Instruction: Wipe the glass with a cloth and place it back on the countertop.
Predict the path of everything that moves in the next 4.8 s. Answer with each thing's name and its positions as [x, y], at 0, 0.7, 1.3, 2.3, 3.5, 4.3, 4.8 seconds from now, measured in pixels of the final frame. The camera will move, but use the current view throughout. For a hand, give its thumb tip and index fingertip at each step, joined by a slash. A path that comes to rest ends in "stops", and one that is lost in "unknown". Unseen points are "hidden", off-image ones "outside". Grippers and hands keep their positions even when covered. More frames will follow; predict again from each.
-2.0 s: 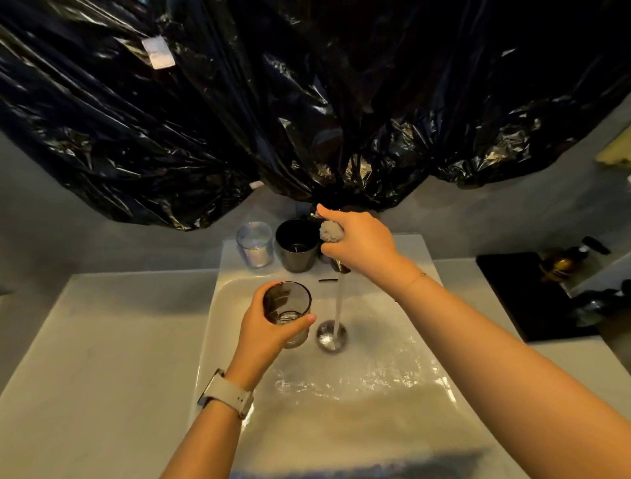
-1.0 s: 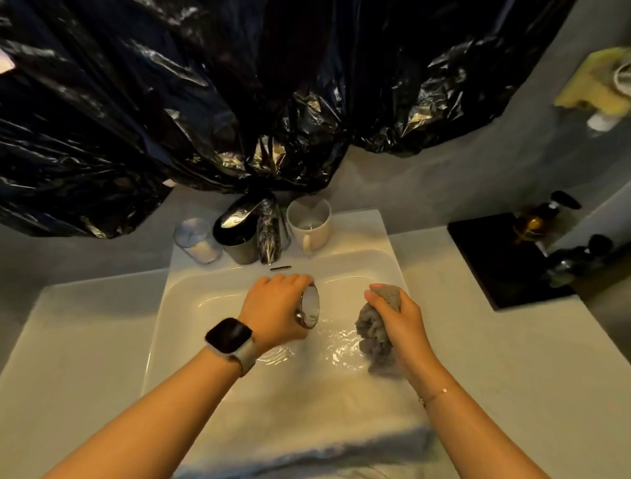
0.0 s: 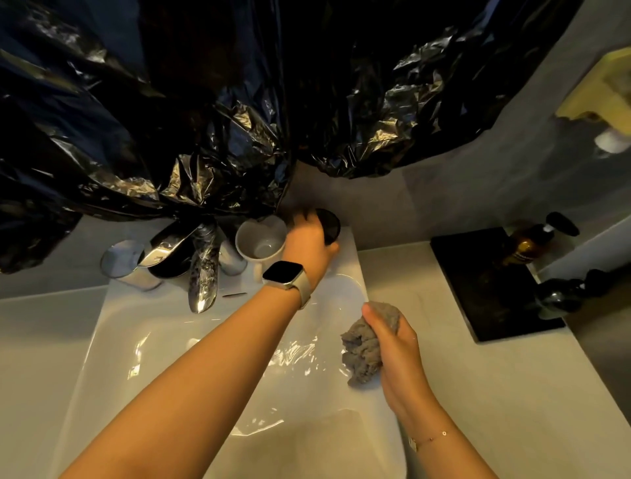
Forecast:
smoky metallic cup: [324, 229] [312, 234] stops
gray cloth: [366, 343] [317, 374] [230, 409] [236, 395] [206, 402] [215, 396] [189, 420]
left hand: [332, 241]/[313, 212] [311, 424]/[305, 363] [185, 369]/[207, 387] [209, 372]/[216, 373] [170, 412]/[171, 409] [200, 400]/[215, 383] [187, 457]/[225, 411]
right hand: [363, 307]/[362, 313] [366, 345]/[304, 336] [271, 370]/[259, 378] [272, 406]/[268, 340] [218, 422]/[214, 406] [201, 445]/[209, 384] [200, 407]/[197, 387]

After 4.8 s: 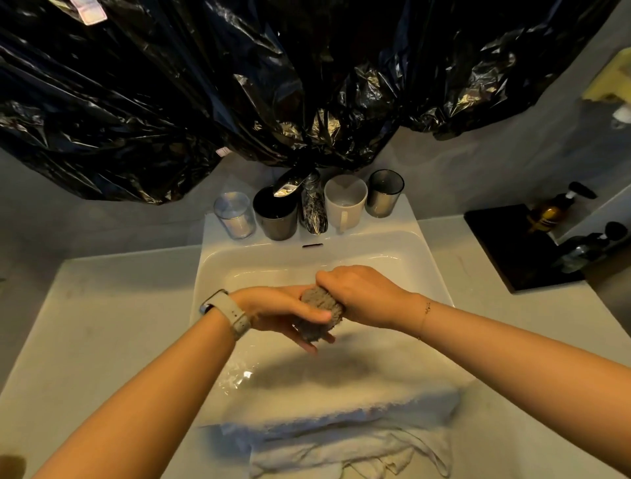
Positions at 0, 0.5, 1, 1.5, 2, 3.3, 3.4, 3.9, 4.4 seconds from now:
gray cloth: [319, 311] [342, 309] [326, 299] [341, 317] [337, 310] [318, 334] [319, 335] [347, 315] [363, 334]
left hand: [333, 326]/[343, 308] [321, 298]/[320, 287] [313, 303]/[306, 309] [328, 327]/[323, 330] [321, 333]/[322, 329] [300, 300]/[299, 325] [300, 301]/[300, 326] [318, 304]/[319, 284] [340, 350]/[340, 346]
right hand: [324, 305]/[321, 289] [321, 324]/[338, 316] [323, 290]/[320, 305] [334, 284]/[334, 286] [351, 272]/[347, 260] [318, 345]/[322, 344] [322, 345]/[327, 337] [364, 300]/[345, 307] [386, 301]/[386, 309]

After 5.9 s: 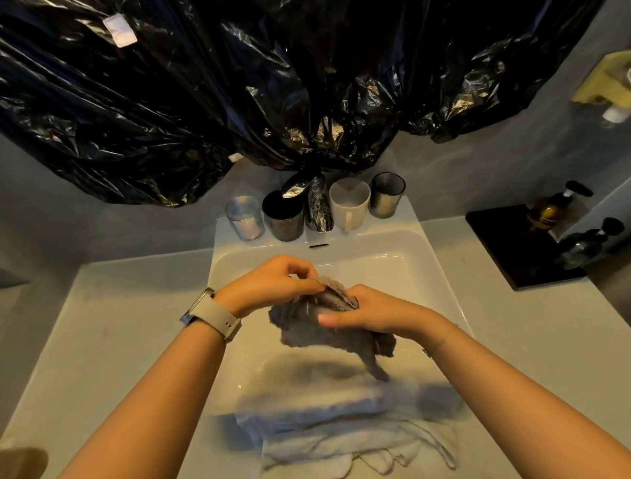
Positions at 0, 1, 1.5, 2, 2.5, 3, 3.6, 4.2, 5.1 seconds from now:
clear drinking glass: [245, 217] [241, 226] [287, 294] [317, 312] [357, 328] [355, 323] [375, 317] [398, 341] [383, 348]
gray cloth: [330, 324] [350, 298] [389, 320] [388, 330] [387, 330] [370, 331] [383, 341] [397, 372] [394, 375]
left hand: [325, 281]/[323, 288] [262, 240]/[240, 215] [283, 311]/[289, 276] [327, 315]/[316, 298] [359, 314]/[358, 318] [351, 296]/[377, 316] [349, 284]/[361, 308] [371, 322]/[377, 313] [352, 318]/[371, 329]
right hand: [317, 316]/[319, 316] [370, 261]/[346, 270] [415, 279]/[380, 290] [412, 337]/[387, 309] [375, 345]/[373, 321] [363, 354]/[350, 319] [367, 357]/[358, 317] [378, 397]/[374, 340] [371, 411]/[368, 362]

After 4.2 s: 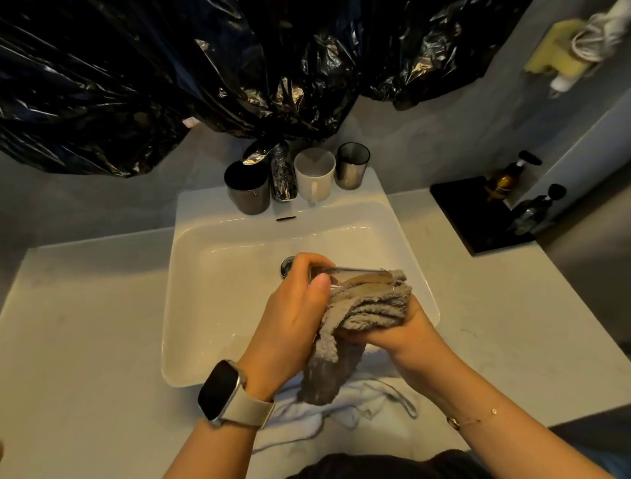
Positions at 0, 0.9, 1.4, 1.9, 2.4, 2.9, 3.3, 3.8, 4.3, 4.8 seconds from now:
clear drinking glass: [353, 290] [341, 300] [336, 292] [342, 291] [321, 289] [321, 294] [328, 304] [322, 287] [319, 291] [330, 294]
gray cloth: [353, 321] [349, 322] [348, 313] [351, 322] [345, 291] [354, 281] [362, 315] [359, 306] [353, 294] [372, 287]
left hand: [327, 275]/[336, 269] [311, 275]/[331, 287] [309, 265]/[327, 277] [338, 296]/[343, 288] [314, 281]/[326, 280] [311, 267]/[337, 280] [345, 311]/[334, 269] [331, 283]/[335, 267] [319, 280]/[314, 272] [310, 271]/[322, 289]
right hand: [334, 345]/[332, 293] [328, 358]/[324, 312] [323, 364]/[323, 319] [334, 312]/[346, 268] [322, 299]/[315, 276] [326, 301]/[329, 270] [341, 296]/[319, 288] [338, 288]/[320, 280] [346, 254]/[335, 262] [356, 276]/[356, 270]

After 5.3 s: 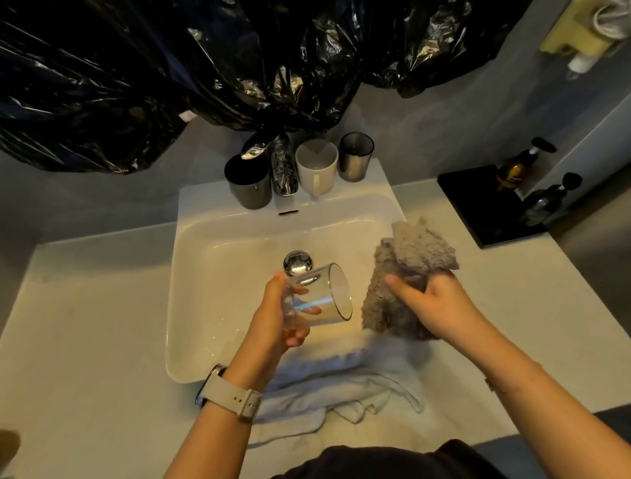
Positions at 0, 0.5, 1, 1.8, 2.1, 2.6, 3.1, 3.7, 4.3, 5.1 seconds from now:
clear drinking glass: [319, 295] [312, 305] [305, 307] [304, 311] [310, 313] [310, 302] [295, 280] [291, 281] [286, 288] [307, 301]
gray cloth: [406, 277] [361, 282] [334, 278] [329, 295] [347, 313] [351, 316] [342, 253] [323, 271] [323, 281] [330, 280]
left hand: [279, 273]/[307, 292] [283, 284]/[310, 305] [279, 289]/[307, 305] [283, 285]/[303, 314] [287, 287]/[305, 313] [294, 265]/[299, 259] [275, 250]/[308, 259] [289, 263]/[294, 261] [290, 267]/[299, 266] [310, 256]/[314, 259]
right hand: [384, 278]/[391, 281] [350, 273]/[335, 268] [341, 260]/[320, 274] [314, 301]/[309, 292] [326, 297]/[332, 304] [318, 287]/[320, 295] [344, 251]/[338, 251] [312, 248]/[291, 262] [310, 259]/[289, 270] [311, 253]/[301, 263]

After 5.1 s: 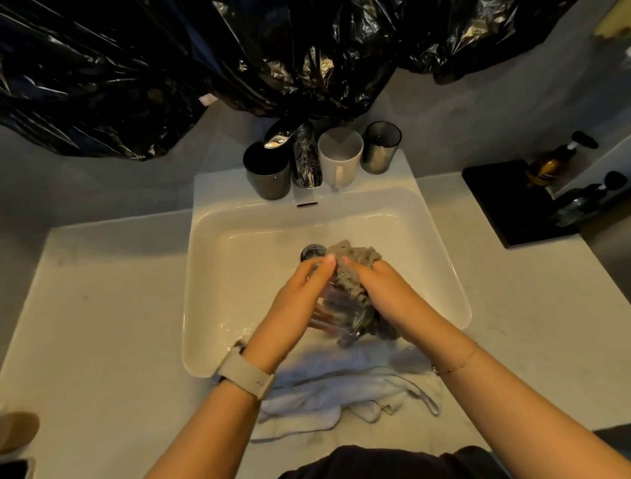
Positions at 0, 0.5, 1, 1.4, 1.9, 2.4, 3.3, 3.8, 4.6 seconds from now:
clear drinking glass: [333, 304] [337, 286] [336, 286] [345, 283] [335, 272] [328, 267] [329, 291] [290, 280] [141, 324]
gray cloth: [357, 281] [373, 267] [367, 283] [369, 304] [367, 278] [365, 277] [358, 290] [322, 308] [250, 297]
left hand: [339, 257]/[341, 259] [319, 253]/[327, 261] [332, 262]/[332, 262] [359, 281]/[347, 257] [344, 263]/[337, 258] [337, 254]/[324, 248] [313, 263]/[317, 272] [305, 282]/[270, 236] [159, 338]/[141, 307]
right hand: [338, 252]/[325, 261] [365, 255]/[346, 258] [353, 260]/[340, 268] [357, 254]/[338, 262] [354, 254]/[339, 257] [359, 247]/[342, 251] [340, 263]/[332, 269] [313, 260]/[299, 274] [241, 296]/[235, 296]

